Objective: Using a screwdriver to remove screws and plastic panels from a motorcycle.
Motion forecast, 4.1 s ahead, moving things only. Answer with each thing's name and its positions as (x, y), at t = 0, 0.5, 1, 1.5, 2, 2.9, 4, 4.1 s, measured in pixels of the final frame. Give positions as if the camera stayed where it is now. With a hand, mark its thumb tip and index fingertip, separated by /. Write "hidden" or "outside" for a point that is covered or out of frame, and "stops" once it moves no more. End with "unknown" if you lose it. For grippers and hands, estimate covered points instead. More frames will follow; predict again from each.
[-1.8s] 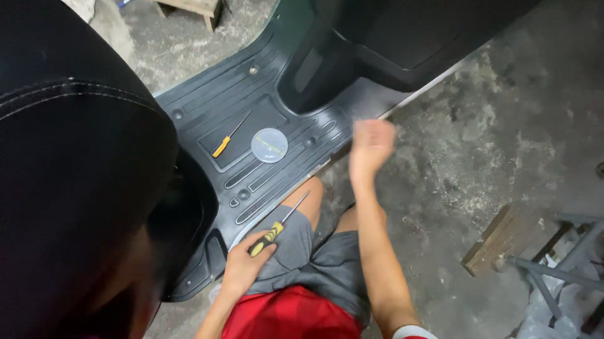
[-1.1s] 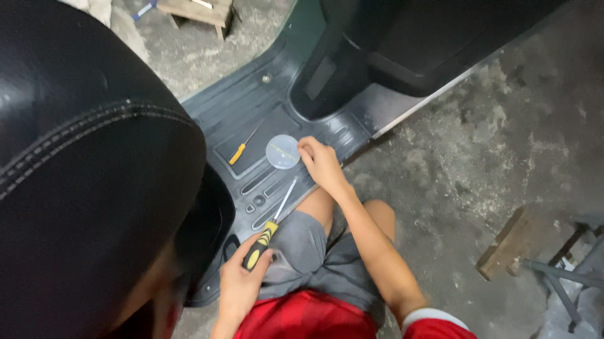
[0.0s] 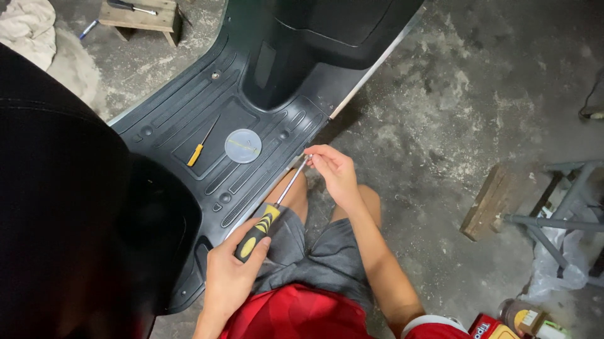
large yellow and black screwdriver: (269, 216) (267, 219) (285, 203) (301, 176) (315, 101) (329, 65) (359, 65) (364, 63)
small metal screw: (309, 156) (308, 161) (321, 153) (347, 133) hidden hidden hidden hidden
left hand: (266, 241)/(258, 223) (264, 241)/(257, 223) (282, 225)/(278, 203) (293, 196)/(294, 182) (307, 121)/(307, 105) (341, 57)/(335, 65) (363, 72)/(344, 47) (357, 50)/(339, 59)
right hand: (314, 158)/(307, 152) (312, 161)/(304, 157) (324, 158)/(321, 151) (347, 143)/(349, 136) (363, 79)/(372, 57) (376, 49)/(378, 51) (376, 45)/(393, 27) (376, 44)/(393, 29)

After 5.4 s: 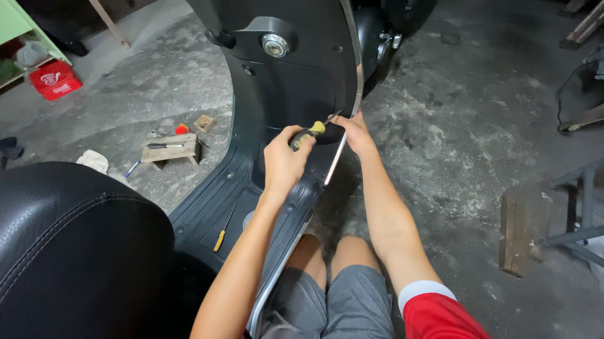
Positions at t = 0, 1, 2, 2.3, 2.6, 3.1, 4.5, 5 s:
left hand: (312, 136)/(303, 130) (309, 138)/(308, 140) (323, 144)/(310, 135) (301, 137)/(309, 144) (303, 138)/(305, 141) (314, 146)/(306, 139) (310, 139)/(313, 149) (308, 145)/(308, 149)
right hand: (333, 118)/(344, 100) (332, 120)/(343, 102) (331, 117)/(335, 121) (330, 118)/(332, 118) (329, 119)/(331, 118) (328, 119)/(332, 118) (320, 118)/(324, 119) (319, 122)/(325, 113)

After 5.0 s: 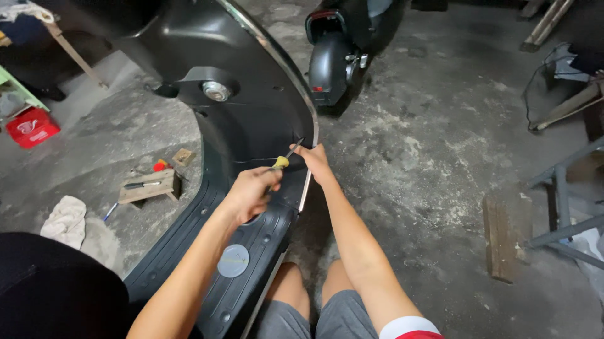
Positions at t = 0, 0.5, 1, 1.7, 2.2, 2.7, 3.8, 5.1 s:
large yellow and black screwdriver: (279, 164) (277, 166) (280, 165) (208, 265) (199, 315) (205, 325) (245, 319) (264, 283)
small metal screw: hidden hidden hidden hidden hidden hidden (247, 246) (291, 213)
left hand: (278, 175)/(280, 178) (280, 179)/(273, 170) (277, 181)/(272, 165) (217, 282)/(211, 274) (213, 330)/(205, 319) outside/(208, 332) outside/(240, 327) (263, 309)/(255, 293)
right hand: (292, 146)/(298, 137) (290, 147)/(298, 136) (295, 146)/(295, 143) (315, 175)/(328, 167) (250, 260)/(244, 255) (245, 265)/(245, 262) (249, 239)/(245, 243) (297, 213)/(290, 213)

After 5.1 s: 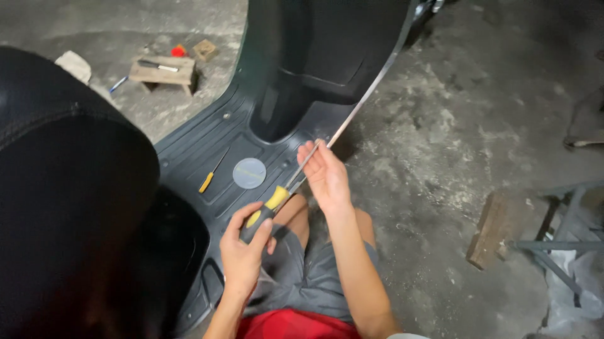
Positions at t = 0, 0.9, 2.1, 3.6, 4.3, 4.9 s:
large yellow and black screwdriver: (276, 200) (324, 14) outside outside outside outside
small metal screw: (318, 143) outside hidden hidden hidden hidden
left hand: (269, 223)/(264, 206) (318, 35)/(308, 12) outside outside outside outside
right hand: (324, 145)/(316, 143) (382, 23)/outside outside outside outside outside

